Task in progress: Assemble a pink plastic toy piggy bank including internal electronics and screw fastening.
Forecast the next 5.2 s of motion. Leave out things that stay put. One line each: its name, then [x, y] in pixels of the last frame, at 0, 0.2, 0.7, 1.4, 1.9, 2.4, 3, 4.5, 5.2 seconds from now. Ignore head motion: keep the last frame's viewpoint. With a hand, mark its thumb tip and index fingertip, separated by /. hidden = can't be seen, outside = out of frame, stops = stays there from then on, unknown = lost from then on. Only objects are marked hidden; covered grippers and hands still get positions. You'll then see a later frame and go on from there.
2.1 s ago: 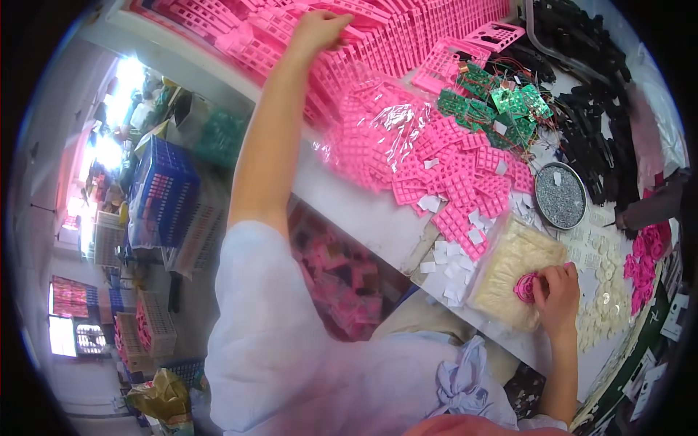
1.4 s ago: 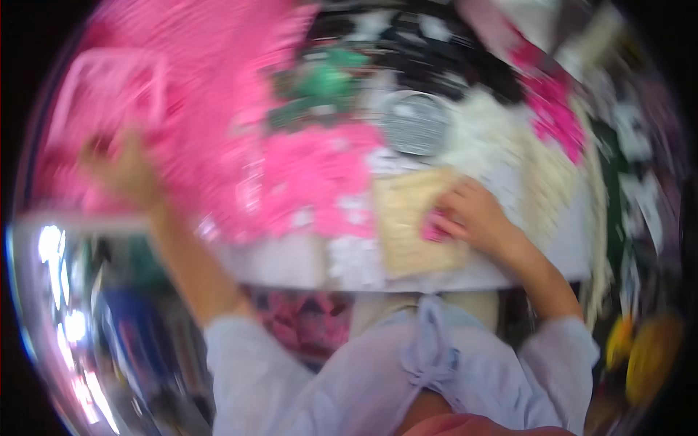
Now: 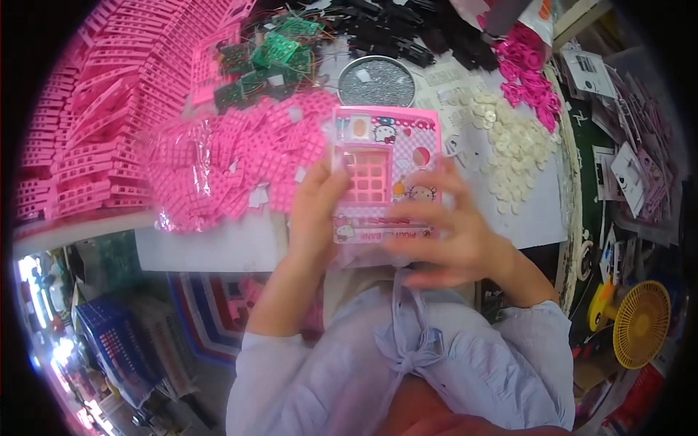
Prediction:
pink plastic piggy bank panel: [387, 174] [373, 171] [369, 176] [369, 181] [357, 170] [356, 157] [395, 193] [382, 188] [382, 188]
Hello Kitty printed face card: [386, 178] [375, 176] [358, 189] [362, 192] [355, 179] [352, 166] hidden hidden hidden
left hand: [330, 172]/[348, 157] [322, 181]/[329, 161] [354, 203]/[296, 161] [345, 198]/[302, 161] [279, 138]/[306, 145] [299, 170]/[319, 178] [343, 219]/[358, 197] [385, 227]/[393, 205] [398, 197]/[405, 194]
right hand: [421, 232]/[411, 213] [425, 188]/[415, 143] [393, 216]/[395, 167] [399, 216]/[393, 149] [405, 218]/[396, 164] [406, 215]/[405, 162] [432, 164]/[418, 154] [477, 110]/[479, 108] [420, 200]/[420, 187]

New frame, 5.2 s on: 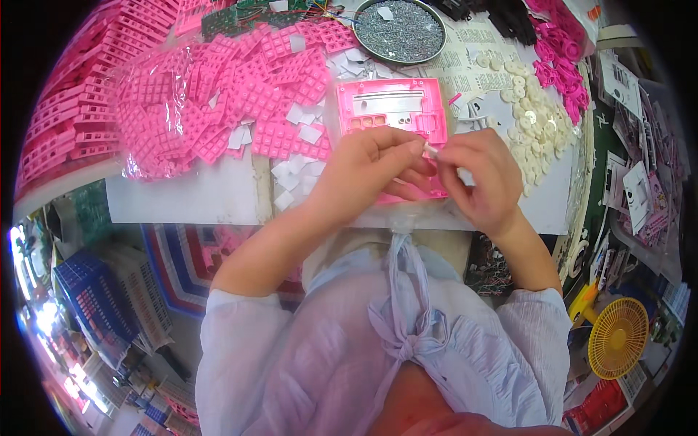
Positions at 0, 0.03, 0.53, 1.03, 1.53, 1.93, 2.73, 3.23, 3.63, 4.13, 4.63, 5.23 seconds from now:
small white plastic disc: [431, 149] [430, 148] hidden hidden hidden [416, 151] stops
grey electric screwdriver: outside outside outside outside outside [581, 5] [579, 145] [571, 142] [518, 136] [591, 84] [601, 18] [601, 18]
pink button keypad: hidden hidden hidden hidden hidden hidden hidden hidden hidden hidden [337, 110] [373, 145]
left hand: [414, 153]/[421, 151] [415, 154]/[422, 149] [400, 170]/[412, 143] [392, 186]/[398, 171] [398, 59]/[391, 53] [404, 28]/[394, 30] [419, 171]/[421, 167] [424, 169]/[416, 151] [412, 177]/[406, 166] [321, 78]/[306, 66] [297, 104]/[321, 102] [345, 164]/[346, 153]
right hand: [439, 161]/[444, 147] [435, 165]/[440, 152] [425, 173]/[423, 161] [424, 143]/[426, 134] [424, 145]/[426, 130] [564, 23]/[565, 4] [529, 166]/[528, 68] [489, 148]/[494, 89] [416, 136]/[434, 113] [522, 98]/[515, 36] [429, 127]/[425, 98] [373, 132]/[377, 117]

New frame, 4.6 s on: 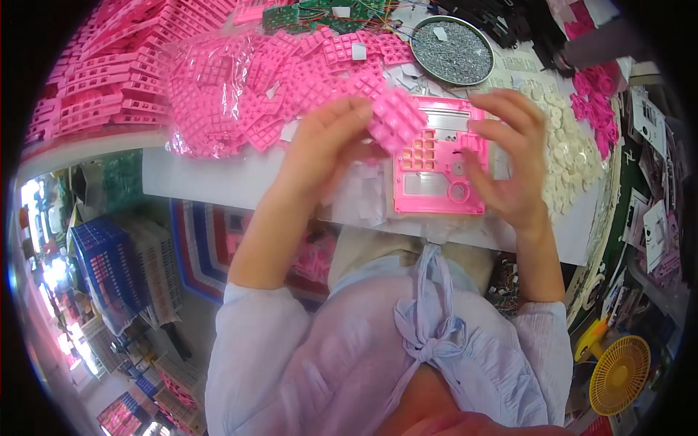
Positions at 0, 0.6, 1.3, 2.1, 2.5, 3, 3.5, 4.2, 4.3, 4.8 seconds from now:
pink button keypad: [395, 120] [420, 157] hidden hidden [418, 149] stops
brown-backed circuit board with wires: hidden hidden hidden hidden outside [389, 79] [361, 111] [368, 128] [377, 148] [449, 247]
left hand: [359, 107]/[379, 110] [392, 171]/[395, 161] [381, 161]/[385, 150] [295, 20]/[276, 16] outside [360, 95]/[355, 60] [352, 124]/[369, 113] [363, 147]/[383, 129] [375, 166]/[387, 153] [428, 246]/[440, 236]
right hand: [475, 148]/[477, 121] [421, 145]/[426, 132] [416, 218]/[412, 148] [412, 223]/[412, 147] [412, 220]/[408, 147] [427, 83]/[420, 80] [482, 102]/[457, 91] [515, 165]/[506, 127] [529, 205]/[522, 173] [460, 288]/[446, 192]

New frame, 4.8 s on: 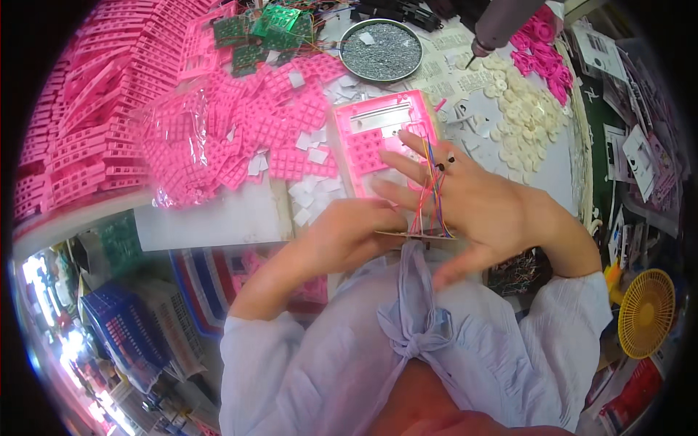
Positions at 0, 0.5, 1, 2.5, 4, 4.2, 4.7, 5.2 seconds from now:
brown-backed circuit board with wires: [412, 234] [389, 163] [486, 219] hidden hidden hidden hidden hidden
brown-backed circuit board with wires: hidden hidden hidden [169, 58] [370, 124] [357, 155] [332, 166] [330, 167]
left hand: [396, 239]/[405, 226] [382, 246]/[389, 215] [325, 231]/[329, 202] [158, 74]/[159, 70] [329, 146]/[328, 126] [332, 171]/[305, 126] [333, 183]/[346, 152] [333, 188]/[351, 160]
right hand: [432, 269]/[391, 184] [387, 157]/[372, 140] [486, 205]/[470, 179] [465, 280]/[460, 279] [406, 122]/[379, 108] [395, 135]/[391, 125] [419, 103]/[399, 120] [412, 151]/[422, 175]

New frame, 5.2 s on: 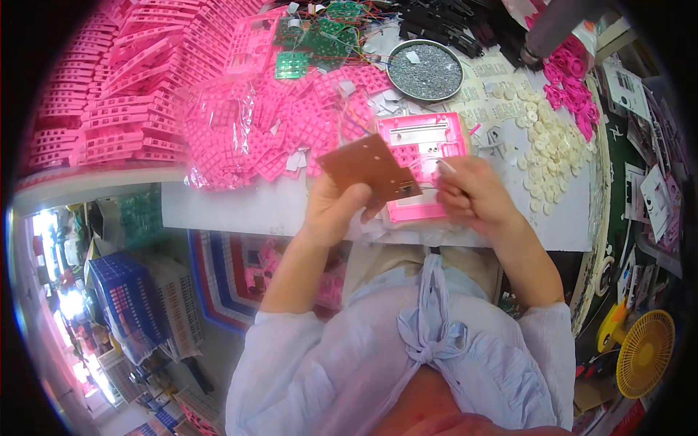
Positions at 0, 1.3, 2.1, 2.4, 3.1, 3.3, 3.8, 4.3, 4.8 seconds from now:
grey electric screwdriver: [556, 24] [556, 24] [556, 24] [556, 24] [500, 26] [522, 52] [549, 166] [531, 120] [484, 110]
brown-backed circuit board with wires: [369, 172] [430, 179] [408, 162] stops
left hand: [369, 191]/[389, 168] [405, 264]/[407, 218] [408, 220]/[403, 181] [399, 216]/[397, 185] [425, 56]/[416, 56] [440, 51]/[428, 46] [435, 203]/[434, 198] [410, 177]/[404, 173] [411, 188]/[404, 184]
right hand: [444, 168]/[451, 192] [437, 170]/[421, 152] [421, 185]/[407, 153] [448, 161]/[431, 139] [483, 10]/outside [500, 48]/[489, 26] [504, 198]/[488, 141] [466, 136]/[459, 101] [413, 126]/[417, 113]

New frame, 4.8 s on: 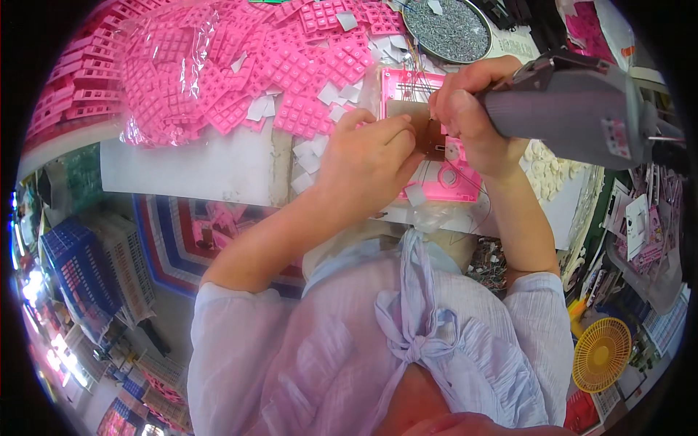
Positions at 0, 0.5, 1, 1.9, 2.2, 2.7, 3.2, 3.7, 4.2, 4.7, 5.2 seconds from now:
grey electric screwdriver: [556, 111] [614, 178] [597, 157] [592, 158] [592, 164] [543, 78] [544, 50] [614, 53] stops
left hand: [413, 158]/[406, 153] [431, 159]/[431, 156] [443, 11]/[433, 7] [399, 126]/[396, 121] [401, 163]/[398, 158] [373, 164]/[368, 157] [416, 192]/[414, 185] [414, 160]/[414, 154] [412, 161]/[410, 153] [401, 154]/[401, 149] [409, 158]/[411, 150]
right hand: [455, 92]/[468, 78] [571, 195]/[570, 129] [539, 151]/[527, 95] [490, 164]/[479, 118] [521, 160]/[505, 115] [417, 81]/[415, 63] [442, 69]/[433, 13] [440, 148]/[437, 137] [432, 150]/[432, 141] [436, 146]/[436, 136] [436, 141]/[434, 132]

